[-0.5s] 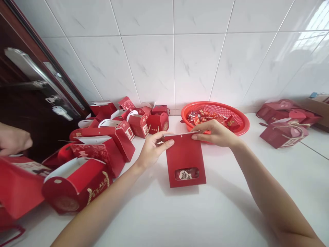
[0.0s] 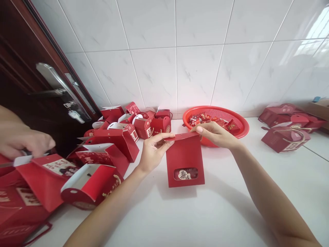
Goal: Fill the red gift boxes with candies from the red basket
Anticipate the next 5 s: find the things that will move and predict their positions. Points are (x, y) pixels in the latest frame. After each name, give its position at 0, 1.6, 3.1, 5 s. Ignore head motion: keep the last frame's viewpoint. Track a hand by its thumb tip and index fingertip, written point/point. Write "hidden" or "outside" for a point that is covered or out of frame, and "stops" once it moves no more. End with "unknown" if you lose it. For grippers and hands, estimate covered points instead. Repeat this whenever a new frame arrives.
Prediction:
red gift bag with window: (185, 161) (265, 158) (288, 134) (288, 134)
left hand: (174, 141)/(175, 137) (184, 161)/(185, 167) (192, 171)/(192, 177) unknown
right hand: (193, 131)/(196, 141) (288, 135)/(284, 140) (249, 144)/(248, 137) (247, 134)/(242, 133)

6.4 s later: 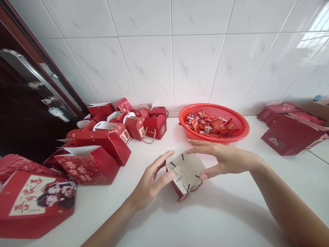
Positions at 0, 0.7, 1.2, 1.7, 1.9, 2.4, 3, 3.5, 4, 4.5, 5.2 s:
red gift box with rope handles: (185, 174) (177, 173) stops
bunch of red and white wrapped candies: hidden hidden hidden hidden hidden hidden hidden hidden (203, 116) (190, 116) (187, 118)
left hand: (174, 171)/(174, 151) (166, 169)/(168, 152) (166, 167)/(171, 155) (159, 162)/(162, 149) (159, 162)/(162, 150) (159, 159)/(164, 151) (158, 156)/(164, 153) (171, 136)/(173, 138) (210, 117)/(204, 118) (191, 116)/(190, 117) (190, 119)/(192, 120)
right hand: (202, 181)/(185, 154) (192, 170)/(179, 143) (218, 122)/(217, 120) (212, 138)/(207, 137) (209, 138)/(205, 139) (201, 134)/(204, 132) (200, 122)/(209, 121) (202, 119)/(211, 118) (199, 123)/(209, 123) (204, 116)/(211, 118) (210, 121)/(211, 121)

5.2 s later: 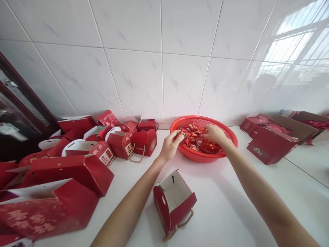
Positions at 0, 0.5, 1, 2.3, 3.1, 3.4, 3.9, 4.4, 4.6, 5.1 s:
bunch of red and white wrapped candies: (180, 134) (181, 135) (184, 135) (186, 132) (186, 132) (186, 132) (184, 132) (186, 131) stops
left hand: (184, 135)/(185, 135) (184, 135)/(185, 136) (183, 136)/(184, 131) (185, 135)/(187, 132) (186, 135)/(188, 133) (186, 135)/(187, 133) (185, 135)/(187, 131) stops
right hand: (202, 135)/(202, 135) (197, 142)/(194, 139) (192, 133)/(192, 130) (194, 124)/(195, 125) (199, 138)/(198, 134) (191, 130)/(200, 127) (193, 120)/(196, 116) (187, 126)/(194, 126) (186, 127)/(193, 127) (192, 119)/(193, 123)

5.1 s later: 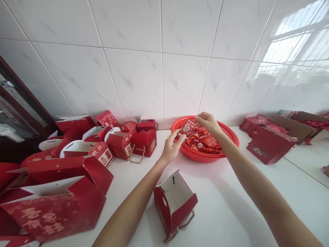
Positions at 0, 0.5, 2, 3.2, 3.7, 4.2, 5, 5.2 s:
bunch of red and white wrapped candies: (186, 129) (186, 130) (187, 131) (191, 162) (195, 163) stops
orange-red wrapped candy: hidden hidden (201, 165) (209, 177) (212, 180) (209, 181) (211, 180) (211, 179)
left hand: (185, 134)/(185, 130) (185, 135)/(186, 130) (187, 137)/(186, 130) (180, 157)/(192, 158) (189, 168)/(198, 166) (194, 175)/(205, 170) (199, 177)/(203, 178) (197, 175)/(202, 178)
right hand: (192, 119)/(193, 123) (190, 133)/(191, 133) (202, 169)/(202, 165) (209, 185)/(212, 177) (208, 185)/(213, 178) (207, 188)/(210, 181) (206, 182)/(204, 176) (207, 181)/(204, 177)

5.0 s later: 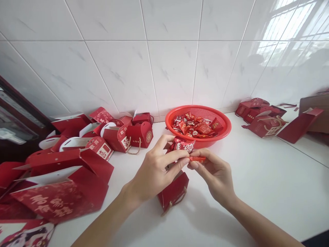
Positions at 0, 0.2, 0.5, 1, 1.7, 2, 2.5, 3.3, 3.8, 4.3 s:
orange-red wrapped candy: (197, 158) (197, 158) (197, 158) (194, 156) (191, 158) (190, 156) (197, 154) (192, 153) (189, 161) (191, 165)
left hand: (185, 157)/(190, 158) (185, 156)/(189, 158) (185, 156)/(190, 157) (183, 153)/(185, 157) (185, 153)/(188, 159) (184, 150)/(186, 158) (187, 154)/(191, 161) (189, 156)/(192, 161) (184, 163)/(188, 155) (185, 163)/(189, 160)
right hand: (192, 161)/(191, 156) (193, 160)/(191, 157) (193, 159)/(192, 158) (198, 156)/(196, 153) (200, 157)/(196, 155) (194, 161)/(189, 167) (192, 163)/(191, 165) (199, 161)/(198, 165) (197, 166)/(196, 173) (193, 170)/(192, 165)

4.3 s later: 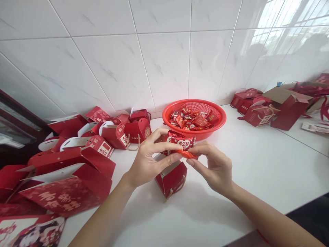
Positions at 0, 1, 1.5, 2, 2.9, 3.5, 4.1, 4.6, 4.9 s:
bunch of red and white wrapped candies: (180, 143) (181, 144) (181, 144) (180, 142) (176, 141) (172, 138) (172, 150) (163, 155) (161, 162)
orange-red wrapped candy: (187, 154) (187, 156) (188, 155) (186, 153) (187, 150) (188, 148) (178, 170) (176, 170) (180, 163)
left hand: (181, 154)/(185, 150) (186, 158)/(187, 155) (184, 154)/(187, 154) (180, 149)/(182, 155) (180, 146)/(180, 156) (165, 141)/(174, 143) (163, 149)/(172, 148) (157, 152)/(164, 155) (156, 157)/(161, 164)
right hand: (188, 159)/(188, 154) (193, 157)/(192, 158) (192, 157)/(192, 157) (195, 150)/(195, 151) (193, 149)/(195, 153) (193, 151)/(196, 153) (181, 175)/(175, 173) (181, 172)/(177, 172) (184, 165)/(186, 169)

